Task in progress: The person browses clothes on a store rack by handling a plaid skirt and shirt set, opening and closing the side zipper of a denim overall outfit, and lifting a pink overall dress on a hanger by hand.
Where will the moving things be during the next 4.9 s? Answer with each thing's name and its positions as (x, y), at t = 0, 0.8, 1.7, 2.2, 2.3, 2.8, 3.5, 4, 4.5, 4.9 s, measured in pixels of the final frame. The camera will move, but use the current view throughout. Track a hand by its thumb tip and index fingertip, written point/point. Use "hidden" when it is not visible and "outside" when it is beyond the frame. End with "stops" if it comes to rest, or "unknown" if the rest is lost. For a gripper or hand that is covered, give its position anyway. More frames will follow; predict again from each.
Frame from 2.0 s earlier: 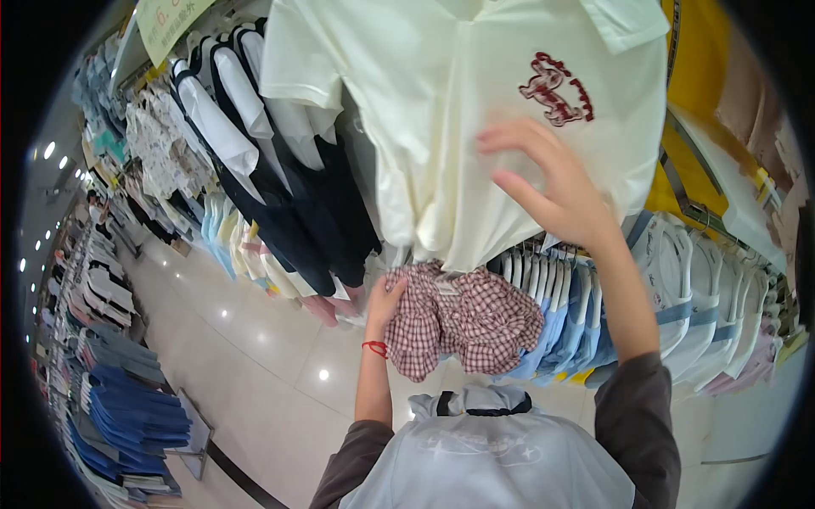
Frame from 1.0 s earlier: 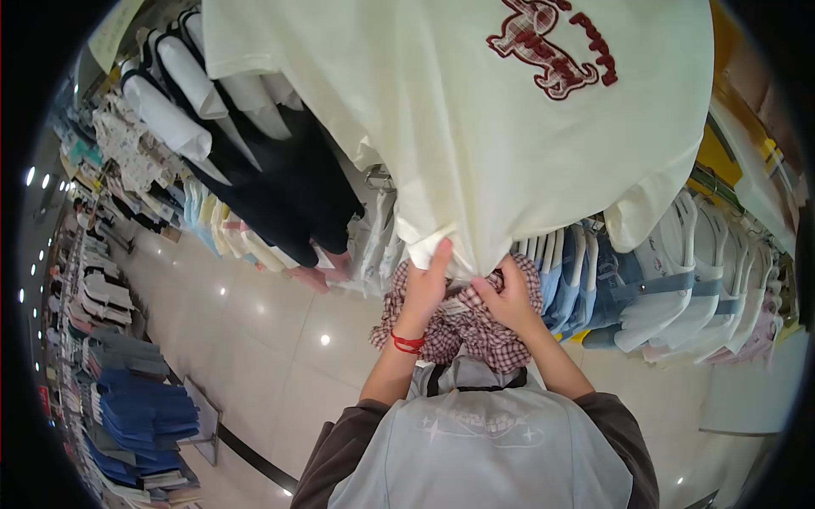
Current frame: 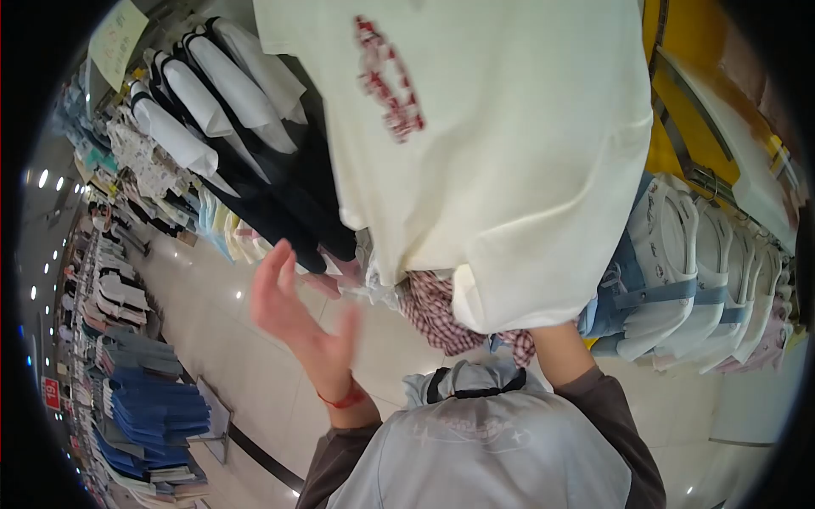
cream polo shirt with puppy patch: (484, 153) (703, 62) (545, 10) outside (354, 3) (297, 62) (446, 66) (486, 38) (491, 35) (490, 42)
red plaid skirt: (443, 316) (575, 269) (561, 317) (535, 300) (521, 296) (477, 297) (514, 276) (546, 273) (543, 263) (551, 283)
white clip hanger: hidden (444, 109) (399, 103) (381, 101) (391, 92) (418, 77) (475, 49) (520, 62) (501, 74) (515, 77)
left hand: (365, 297)/(262, 258) (573, 290)/(533, 238) (573, 235)/(566, 201) (446, 203)/(417, 191) (423, 195)/(395, 188) (383, 196)/(371, 179) (413, 183)/(421, 170) (430, 137)/(435, 120) (443, 133)/(425, 110) (441, 125)/(417, 106)
right hand: (476, 268)/(492, 221) (509, 206)/(523, 192) (572, 120)/(590, 72) (519, 233)/(515, 162) (500, 187)/(479, 127) (418, 184)/(399, 127) (522, 70)/(529, 67) (541, 59)/(546, 68) (547, 74)/(550, 79) (527, 80)/(535, 80)

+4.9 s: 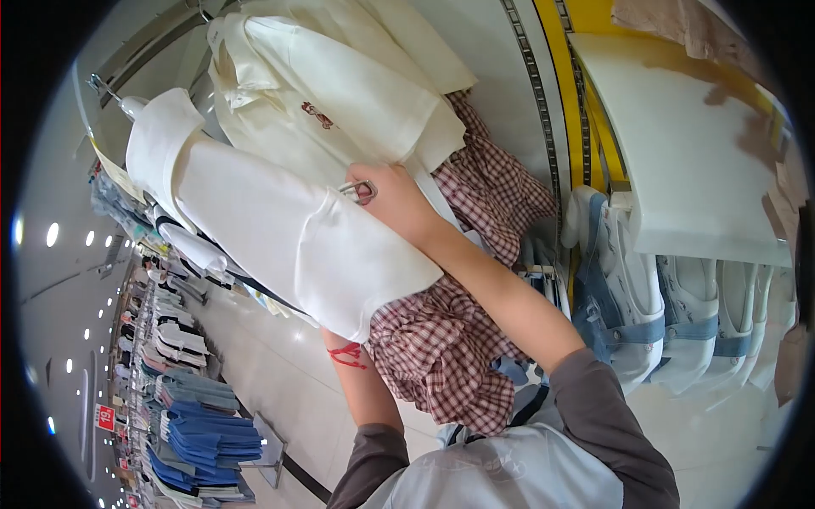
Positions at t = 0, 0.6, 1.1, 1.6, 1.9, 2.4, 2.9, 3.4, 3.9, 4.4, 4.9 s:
cream polo shirt with puppy patch: (267, 223) (265, 224) (270, 211) (276, 221) (243, 261) (338, 234) (327, 189) (237, 238) (227, 255) (219, 261) (258, 232)
red plaid skirt: (439, 350) (437, 355) (438, 351) (447, 351) (426, 330) (418, 373) (337, 327) (280, 328) (268, 319) (269, 329) (273, 318)
white clip hanger: (350, 191) (349, 204) (330, 214) (314, 223) (305, 228) hidden hidden hidden hidden hidden hidden
left hand: (306, 253)/(306, 230) (317, 260)/(317, 239) (320, 259)/(321, 239) (353, 267)/(352, 248) (341, 280)/(337, 262) (361, 368)/(365, 350) (278, 221)/(278, 203) (237, 264)/(228, 255) (244, 331)/(225, 322) (253, 345)/(229, 338) (291, 310)/(287, 283)
right hand: (338, 205)/(357, 193) (318, 215)/(345, 204) (326, 219)/(337, 204) (342, 227)/(345, 216) (356, 278)/(344, 231) (372, 222)/(369, 198) (335, 230)/(333, 206) (282, 267)/(274, 249) (266, 283)/(259, 269) (266, 288)/(258, 275) (261, 287)/(253, 275)

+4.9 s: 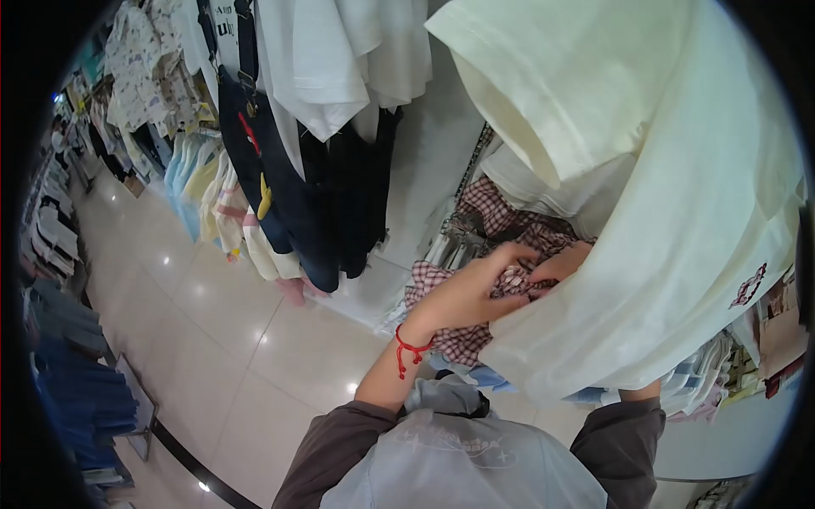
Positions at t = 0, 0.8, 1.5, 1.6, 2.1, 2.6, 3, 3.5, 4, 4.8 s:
cream polo shirt with puppy patch: (662, 204) (699, 212) (669, 145) (670, 146) (686, 145) (681, 144) (670, 143) (655, 131) (671, 145) (624, 201)
red plaid skirt: (471, 305) (498, 319) (506, 313) (503, 313) (515, 309) (524, 323) (523, 322) (529, 323) (534, 311) (450, 218)
white clip hanger: hidden hidden (653, 273) (655, 277) (652, 243) (651, 250) (657, 256) (655, 248) (632, 225) hidden
left hand: (526, 301)/(534, 253) (594, 356)/(607, 329) (640, 306)/(644, 256) (646, 301)/(645, 266) (637, 279)/(634, 249) (633, 279)/(626, 246) (600, 279)/(606, 231) (592, 277)/(602, 258) (593, 233)/(589, 228) (521, 228)/(509, 221)
right hand: (512, 245)/(509, 213) (637, 426)/(677, 463) (672, 300)/(714, 302) (671, 303)/(708, 305) (699, 258)/(705, 229) (667, 233)/(679, 218) (670, 208)/(670, 214) (678, 195)/(675, 208) (649, 195)/(657, 191) (618, 320)/(628, 312)

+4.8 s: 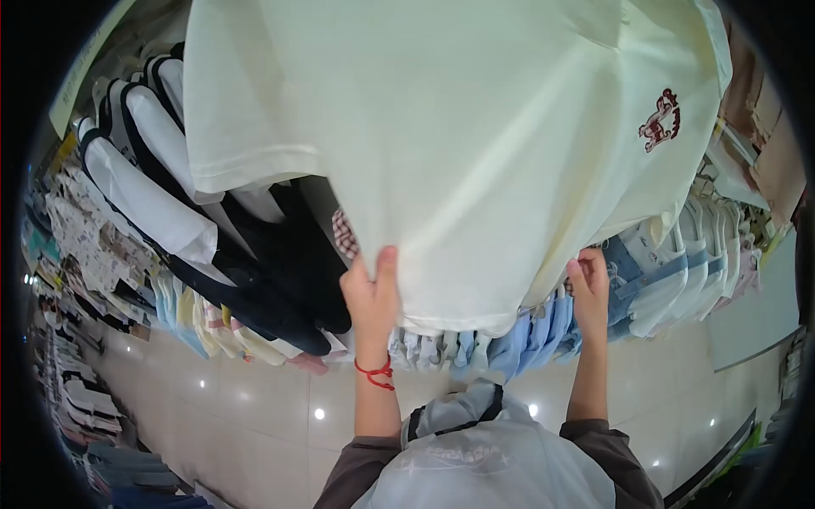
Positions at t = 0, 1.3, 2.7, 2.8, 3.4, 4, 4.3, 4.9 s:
cream polo shirt with puppy patch: (471, 153) (520, 171) (519, 217) stops
denim overalls and white T-shirt outfit: (210, 274) (210, 274) (200, 262) (190, 275) (139, 316) (148, 304) (164, 296) (169, 295)
left hand: (383, 244)/(382, 239) (398, 358)/(399, 358) (227, 328)/(235, 319) (224, 345)/(234, 336) (194, 381)/(179, 366) (200, 359)/(202, 364) (209, 343)/(204, 334) (218, 345)/(208, 325)
right hand: (571, 263)/(580, 248) (634, 326)/(627, 335) (246, 342)/(257, 321) (218, 342)/(218, 322) (195, 368)/(202, 356) (212, 363)/(221, 367) (225, 354)/(234, 356) (216, 370)/(227, 363)

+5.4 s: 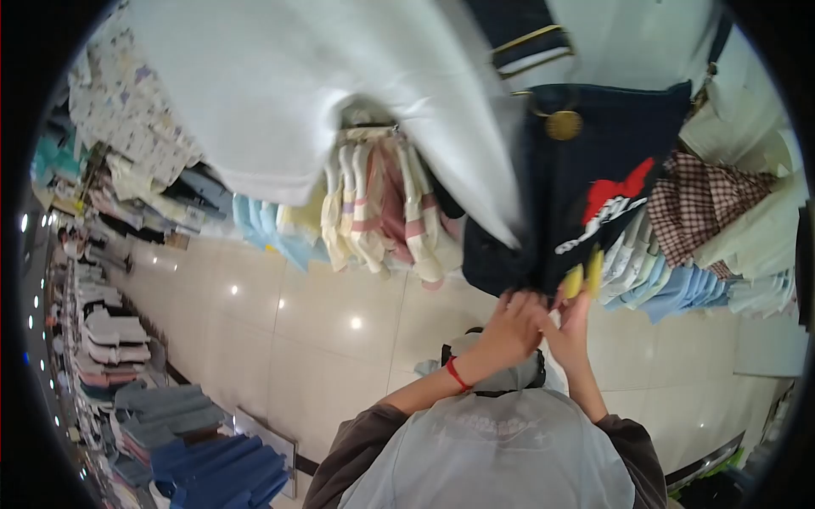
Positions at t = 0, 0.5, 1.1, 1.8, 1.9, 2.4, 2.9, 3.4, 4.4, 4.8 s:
denim overalls and white T-shirt outfit: (586, 178) (573, 175) (570, 138) (516, 134) (508, 132) (491, 145) (475, 108) (500, 133) (479, 129) (474, 136)
left hand: (539, 331)/(544, 300) (495, 293)/(471, 257) (525, 323)/(529, 326) (518, 321)/(519, 310) (512, 320)/(513, 311) (432, 335)/(412, 325) (555, 328)/(554, 302) (631, 314)/(638, 295) (603, 308)/(599, 309) (579, 306)/(575, 303)
right hand: (537, 309)/(569, 278) (527, 292)/(528, 272) (524, 342)/(529, 313) (539, 341)/(538, 325) (545, 327)/(546, 313) (606, 224)/(618, 206) (621, 202)/(626, 194) (623, 294)/(640, 288) (601, 297)/(616, 300) (585, 291)/(597, 293)

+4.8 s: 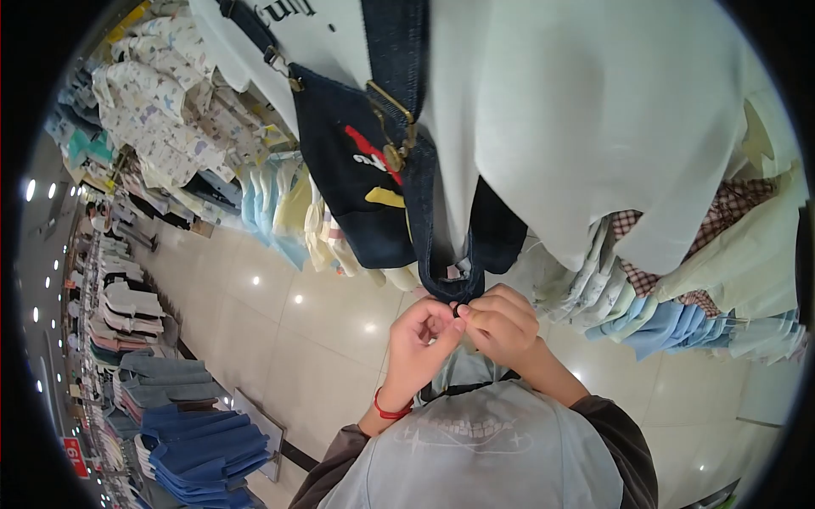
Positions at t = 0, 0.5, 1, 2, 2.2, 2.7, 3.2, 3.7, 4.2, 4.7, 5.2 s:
denim overalls and white T-shirt outfit: (376, 159) (385, 150) (387, 154) (380, 171) (383, 183) (397, 198) (471, 189) (510, 166) (524, 155) (560, 187) (522, 167)
left hand: (460, 324)/(454, 320) (441, 302)/(434, 300) (448, 303)/(443, 303) (488, 352)/(481, 338) (467, 328)/(461, 295) (483, 334)/(493, 318) (425, 308)/(424, 283) (439, 255)/(434, 218) (440, 243)/(439, 229) (442, 301)/(436, 314) (383, 258)/(371, 247)
right hand: (461, 310)/(470, 313) (444, 291)/(456, 298) (452, 298)/(459, 302) (476, 303)/(483, 277) (478, 297)/(470, 277) (503, 328)/(471, 315) (554, 311)/(562, 279) (611, 262)/(608, 253) (575, 284)/(583, 285) (472, 302)/(474, 287) (486, 309)/(487, 315)

